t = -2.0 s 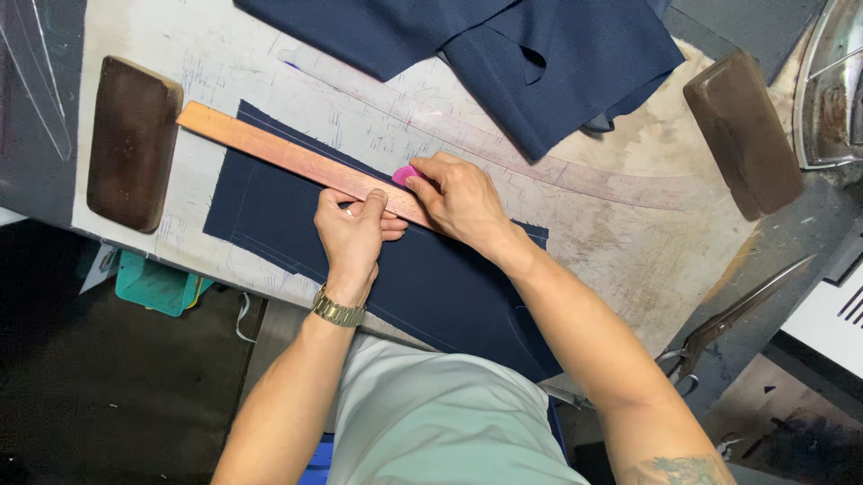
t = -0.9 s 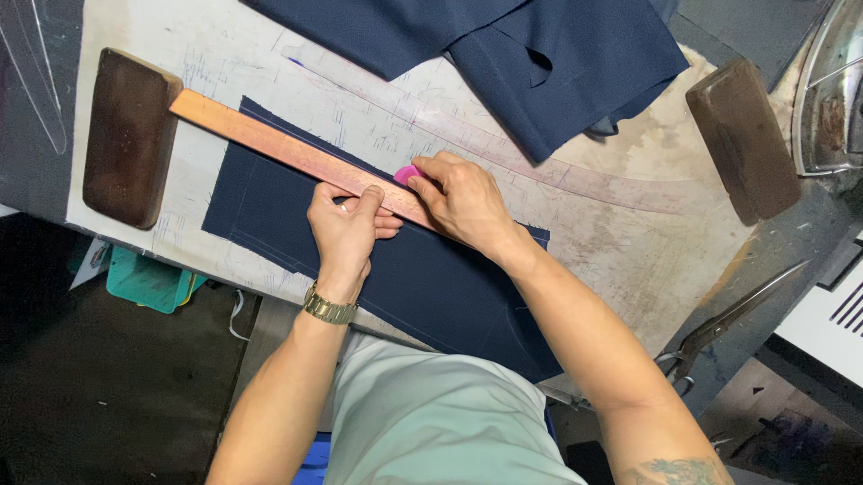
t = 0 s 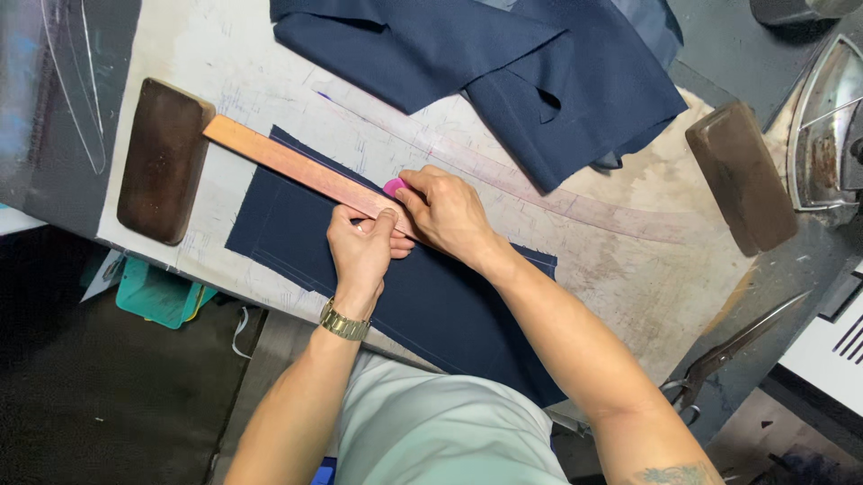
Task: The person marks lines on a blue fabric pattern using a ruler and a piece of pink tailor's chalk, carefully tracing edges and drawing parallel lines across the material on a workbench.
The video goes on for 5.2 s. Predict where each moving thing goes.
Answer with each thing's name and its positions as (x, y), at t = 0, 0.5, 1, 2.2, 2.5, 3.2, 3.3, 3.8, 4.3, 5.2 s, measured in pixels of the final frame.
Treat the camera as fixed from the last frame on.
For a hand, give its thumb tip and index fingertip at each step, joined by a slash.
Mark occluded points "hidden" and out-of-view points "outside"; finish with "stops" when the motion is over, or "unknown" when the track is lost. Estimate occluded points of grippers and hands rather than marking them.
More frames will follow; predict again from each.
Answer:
long wooden ruler: (369, 202) (376, 206) (375, 204) (368, 201) (376, 216) (242, 137) (239, 131) (233, 129) (230, 122) (230, 122)
pink tailor's chalk: (396, 189) (399, 188) (397, 188) (367, 170) (419, 207) (623, 267) stops
left hand: (390, 212)/(376, 210) (391, 212)/(376, 210) (387, 211)/(373, 209) (381, 212)/(370, 211) (385, 233)/(372, 228) (219, 154)/(220, 144) (220, 142)/(218, 130) (242, 203)/(226, 183) (245, 219)/(238, 228) (268, 204)/(255, 211)
right hand: (400, 194)/(397, 178) (401, 191)/(398, 176) (400, 193)/(397, 178) (370, 176)/(366, 160) (420, 213)/(424, 203) (627, 284)/(653, 278) (610, 308)/(631, 304) (589, 357)/(609, 363) (604, 369)/(602, 373) (577, 337)/(599, 331)

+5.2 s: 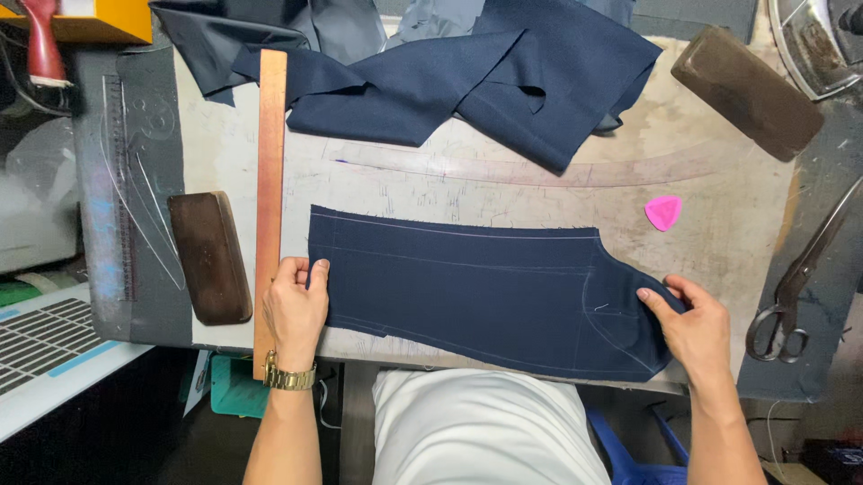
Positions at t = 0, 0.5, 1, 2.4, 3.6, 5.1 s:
left hand: (322, 262)/(312, 272) (318, 260)/(312, 268) (322, 254)/(313, 268) (312, 253)/(308, 272) (315, 255)/(309, 271) (425, 248)/(436, 235)
right hand: (643, 293)/(663, 280) (645, 282)/(660, 272) (622, 279)/(640, 268) (622, 272)/(638, 264) stops

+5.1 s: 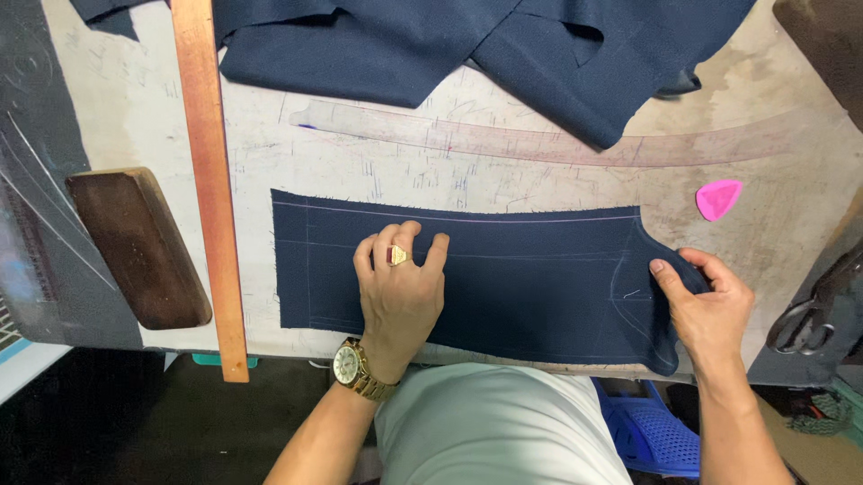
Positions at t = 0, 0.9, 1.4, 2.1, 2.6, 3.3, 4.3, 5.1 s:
long wooden ruler: (210, 164) (210, 164) (210, 164) (223, 162) (207, 247) (342, 240) (343, 239) (353, 227)
pink tailor's chalk: (717, 199) (720, 200) (727, 208) (724, 242) (587, 205) (519, 206) (507, 219) (511, 211)
dark brown weight block: (140, 248) (125, 254) (123, 242) (50, 47) stops
left hand: (427, 253)/(442, 237) (165, 290)/(148, 275) (162, 264)/(82, 248) (235, 182)/(186, 171) (181, 243)/(185, 253) (332, 239)/(317, 241) (343, 238)/(316, 238) (347, 230)/(321, 234)
right hand: (657, 263)/(677, 253) (698, 208)/(736, 190) (711, 206)/(723, 206) (713, 235)/(716, 247) (582, 211)/(583, 195) (516, 210)/(505, 192) (506, 224)/(496, 213) (510, 217)/(498, 205)

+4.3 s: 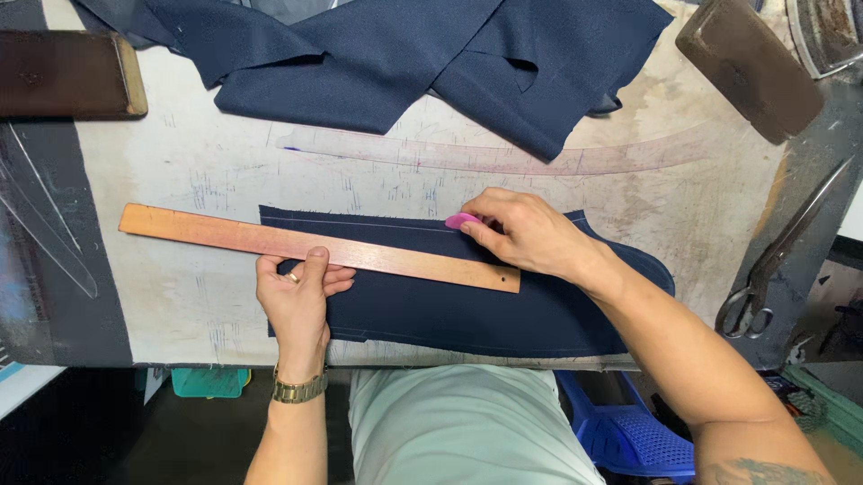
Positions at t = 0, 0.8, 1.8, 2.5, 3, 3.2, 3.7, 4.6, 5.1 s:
long wooden ruler: (321, 251) (331, 239) (333, 238) (322, 235) (322, 236) (319, 235) (314, 234) (306, 235) (292, 234)
pink tailor's chalk: (462, 221) (467, 214) (466, 218) (435, 217) (420, 217) (418, 218) (417, 218) (337, 215) (334, 215)
left hand: (320, 247)/(295, 248) (324, 238)/(300, 245) (324, 236)/(301, 243) (320, 234)/(301, 243) (319, 234)/(300, 242) (318, 234)/(298, 241) (310, 233)/(290, 240) (307, 233)/(289, 239) (292, 232)/(276, 238)
right hand: (462, 225)/(453, 217) (466, 219)/(455, 210) (464, 221)/(455, 214) (433, 223)/(428, 212) (423, 222)/(418, 212) (421, 224)/(416, 213) (419, 225)/(416, 215) (345, 221)/(339, 212) (342, 221)/(337, 211)

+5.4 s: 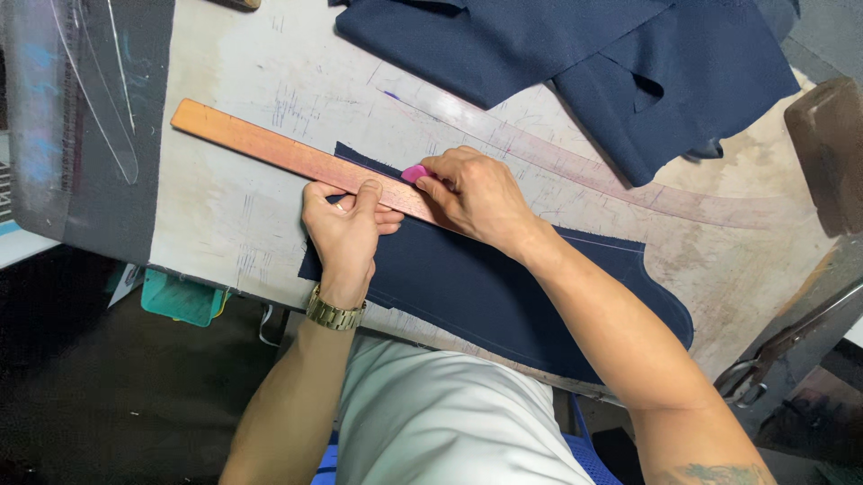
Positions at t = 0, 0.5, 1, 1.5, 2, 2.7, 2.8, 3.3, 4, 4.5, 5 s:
long wooden ruler: (361, 182) (356, 179) (353, 177) (352, 175) (312, 190) (235, 138) (243, 151) stops
pink tailor's chalk: (417, 174) (405, 169) (404, 170) (354, 148) (478, 109) (731, 246) stops
navy fabric sleeve piece with chalk lines: (495, 275) (495, 275) (495, 275) (495, 275) (495, 275) (500, 279) (500, 277) (494, 276) (485, 295) (487, 301) (491, 292)
left hand: (373, 181)/(349, 182) (366, 180)/(345, 181) (362, 180)/(342, 180) (358, 180)/(343, 180) (317, 202)/(304, 194) (294, 200)/(291, 183) (326, 211)/(321, 196) (335, 211)/(333, 198) (327, 215)/(325, 194) (328, 211)/(332, 187) (333, 213)/(335, 189)
right hand: (419, 183)/(415, 171) (411, 178)/(407, 168) (406, 177)/(400, 168) (357, 161)/(352, 150) (470, 120)/(477, 99) (629, 267)/(651, 250) (625, 274)/(647, 250) (628, 271)/(652, 259) (584, 353)/(580, 354) (587, 348)/(581, 347) (618, 331)/(613, 325)

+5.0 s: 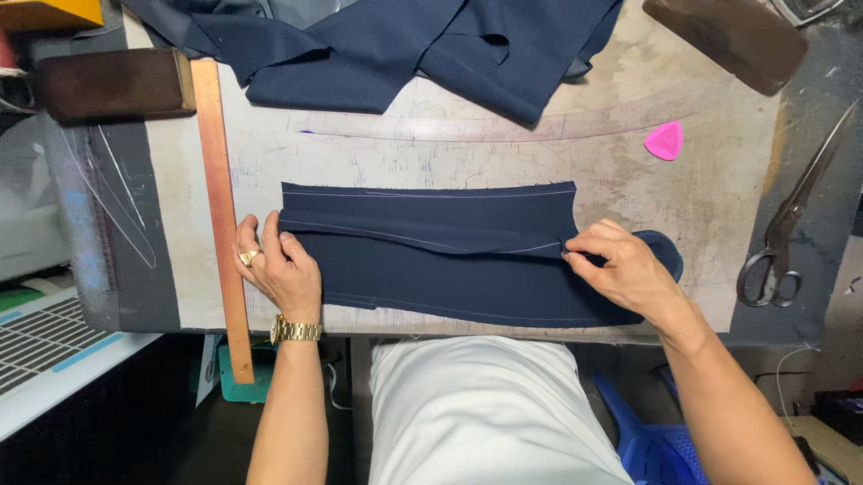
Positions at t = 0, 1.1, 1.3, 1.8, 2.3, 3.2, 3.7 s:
navy fabric sleeve piece with chalk lines: (465, 269) (469, 274) (470, 260) (475, 256) (480, 259) (488, 276) (487, 279)
left hand: (282, 235)/(276, 214) (273, 239)/(276, 217) (279, 235)/(276, 216) (279, 236)/(273, 222) (290, 264)/(289, 275) (284, 277)/(277, 295) (283, 280)/(279, 293)
right hand: (568, 256)/(561, 252) (567, 241)/(562, 231) (567, 215)/(569, 205) (573, 215)/(585, 196) (642, 253)/(645, 263) (652, 272)/(661, 295) (649, 279)/(653, 304)

